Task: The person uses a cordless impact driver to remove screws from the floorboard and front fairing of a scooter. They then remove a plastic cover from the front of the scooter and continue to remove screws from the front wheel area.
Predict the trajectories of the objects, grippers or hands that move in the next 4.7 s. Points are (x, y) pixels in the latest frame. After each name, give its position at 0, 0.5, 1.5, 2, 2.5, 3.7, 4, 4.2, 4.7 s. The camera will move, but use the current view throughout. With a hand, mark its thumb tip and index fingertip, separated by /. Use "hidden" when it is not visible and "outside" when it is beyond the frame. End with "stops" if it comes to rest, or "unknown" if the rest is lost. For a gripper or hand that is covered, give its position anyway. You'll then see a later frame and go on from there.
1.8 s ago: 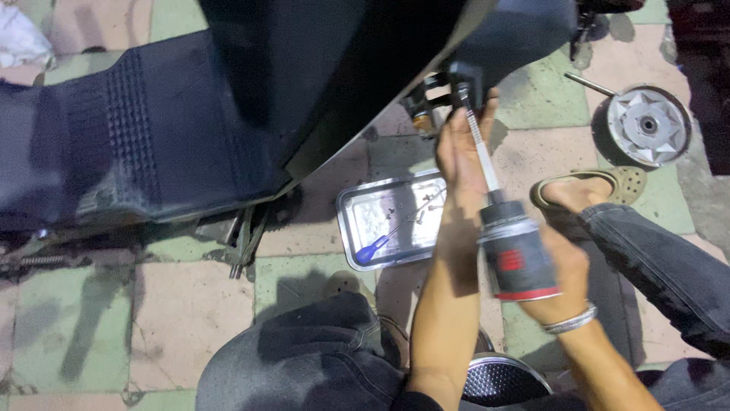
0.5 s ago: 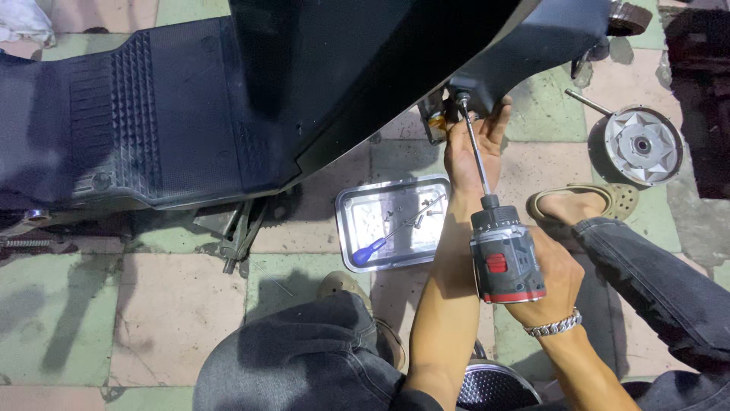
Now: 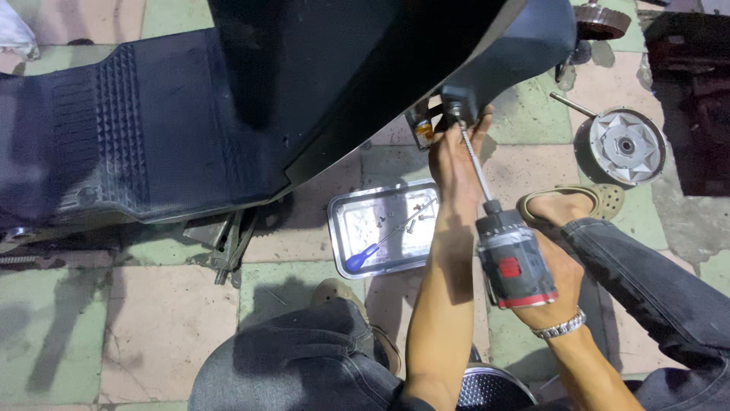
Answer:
cordless impact driver: (513, 263) (602, 218) (553, 233) (551, 232) (510, 241) (578, 228) stops
left hand: (455, 117)/(470, 107) (465, 105)/(457, 105) (453, 98)/(455, 84) (453, 99)/(456, 83) stops
right hand: (502, 259)/(512, 235) (532, 240)/(534, 216) (518, 242)/(521, 220) (527, 237)/(536, 219) (500, 237)/(524, 218) (510, 227)/(513, 218) (515, 226)/(510, 217) (509, 227)/(514, 222) (521, 226)/(524, 221)

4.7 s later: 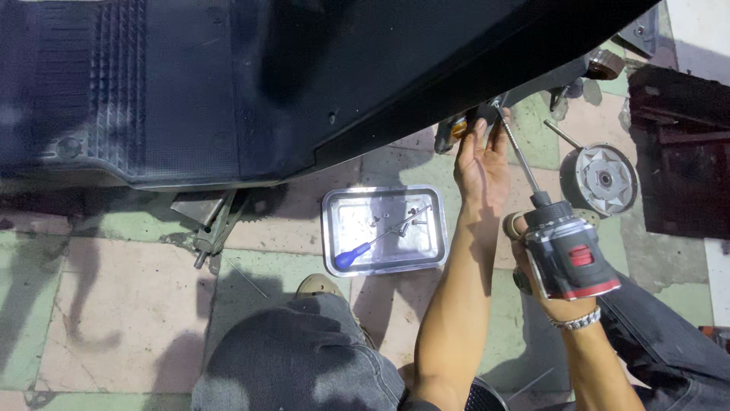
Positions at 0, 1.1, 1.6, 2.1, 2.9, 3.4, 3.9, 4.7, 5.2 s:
cordless impact driver: (568, 253) (607, 226) (580, 210) (551, 228) (544, 215) (554, 222) (506, 250) (493, 250) (487, 248)
scooter front fork with black fender: (547, 82) (547, 82) (528, 27) (510, 15) (546, 2) (517, 34) (522, 66) stops
small metal screw: hidden hidden hidden hidden hidden hidden hidden (364, 240) (371, 217)
left hand: (477, 117)/(482, 101) (483, 135)/(476, 123) (478, 87)/(454, 79) (442, 99)/(426, 94) (439, 98)/(428, 102) (420, 143)/(405, 130) (392, 233)/(389, 228) (366, 240)/(363, 229) (380, 237)/(372, 229)
right hand: (518, 248)/(522, 243) (561, 240)/(564, 220) (566, 228)/(566, 199) (549, 235)/(543, 204) (548, 230)/(539, 185) (553, 234)/(547, 199) (530, 259)/(516, 239) (519, 258)/(504, 242) (515, 257)/(500, 241)

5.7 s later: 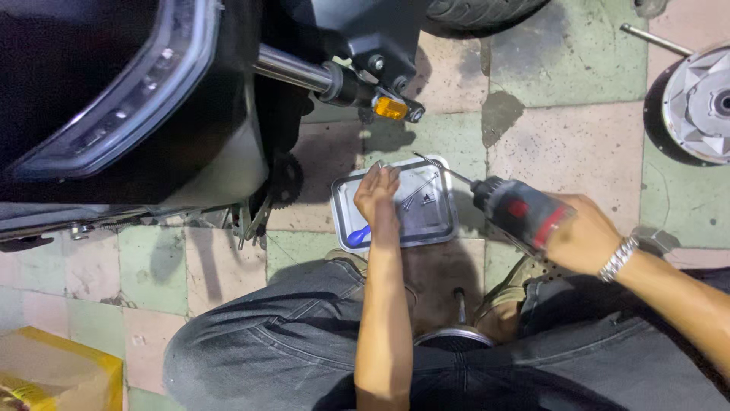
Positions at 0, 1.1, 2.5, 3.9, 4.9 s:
cordless impact driver: (522, 213) (560, 245) (570, 179) (553, 198) (547, 193)
scooter front fork with black fender: (371, 32) (371, 32) (371, 32) outside outside
small metal screw: (380, 164) (417, 110) (414, 69) stops
left hand: (384, 168)/(378, 161) (416, 115)/(436, 111) (412, 71)/(434, 62) (407, 95)/(389, 65) (407, 94)/(398, 80)
right hand: (538, 236)/(533, 212) (540, 248)/(541, 221) (531, 201)/(529, 184) (538, 196)/(551, 173) (537, 187)/(553, 167)

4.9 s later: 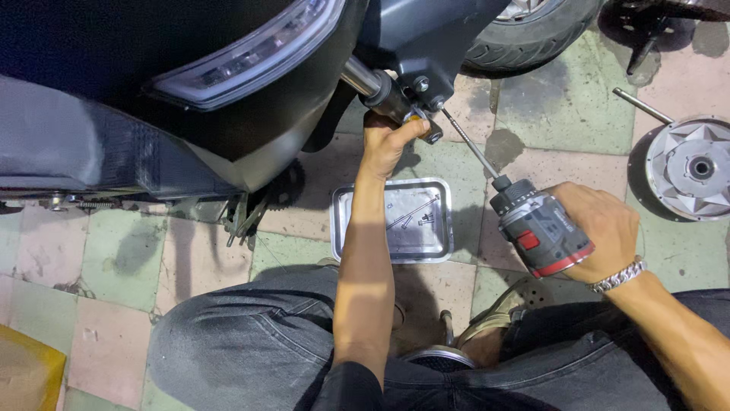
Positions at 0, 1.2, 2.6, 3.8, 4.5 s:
cordless impact driver: (541, 231) (538, 223) (578, 205) (550, 220) (543, 216)
scooter front fork with black fender: (431, 37) (426, 35) (433, 29) (434, 22) (434, 19)
left hand: (424, 125)/(417, 111) (422, 124)/(417, 106) (453, 107)/(451, 100) (415, 111)/(406, 93) (415, 106)/(410, 94)
right hand: (533, 224)/(548, 208) (536, 220)/(544, 196) (532, 226)/(530, 205) (579, 189)/(570, 168) (586, 168)/(574, 151)

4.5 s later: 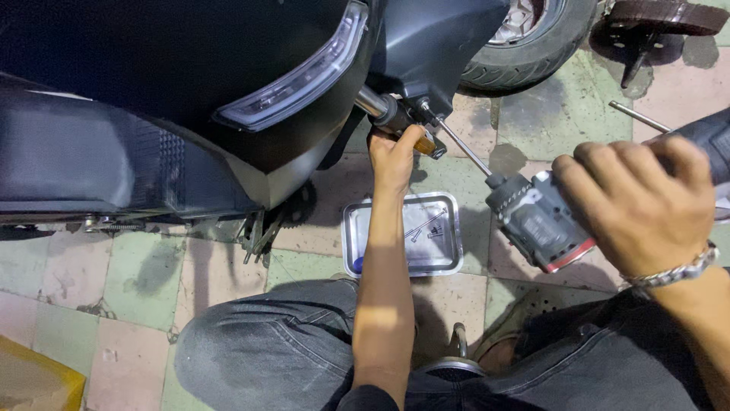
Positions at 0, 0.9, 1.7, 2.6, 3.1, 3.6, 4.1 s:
cordless impact driver: (543, 223) (703, 261) hidden hidden outside hidden outside
round metal stool: (452, 371) (501, 396) hidden hidden hidden hidden outside
scooter front fork with black fender: (433, 48) (405, 73) stops
left hand: (420, 126)/(414, 115) (479, 408)/(474, 396) unknown
right hand: (581, 176)/(568, 161) (704, 256)/(722, 228) unknown

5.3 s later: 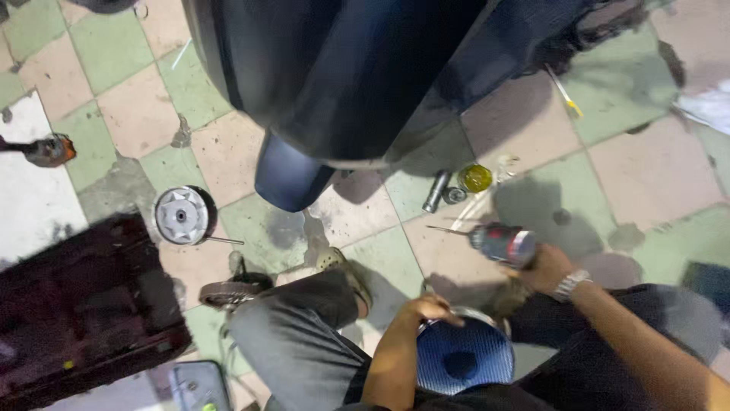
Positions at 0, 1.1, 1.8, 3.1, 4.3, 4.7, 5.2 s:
cordless impact driver: (504, 244) (401, 234) (399, 250) (437, 236) (439, 235) (441, 244) (441, 246)
round metal stool: (461, 356) (427, 327) stops
metal tray with screws and blue screwdriver: hidden hidden (353, 142) (376, 208) stops
small metal screw: hidden hidden hidden hidden (375, 213) (355, 193) (361, 190)
left hand: (467, 330)/(451, 312) (359, 203)/(349, 195) (341, 157)/(339, 143) (333, 223)/(332, 220) (374, 212)/(371, 207) (347, 195)/(355, 192) (356, 192)/(360, 191)
right hand: (491, 267)/(509, 254) (408, 243)/(410, 221) (410, 268)/(414, 242) (421, 256)/(423, 246) (416, 254)/(417, 242) (419, 265)/(415, 251) (418, 264)/(416, 248)

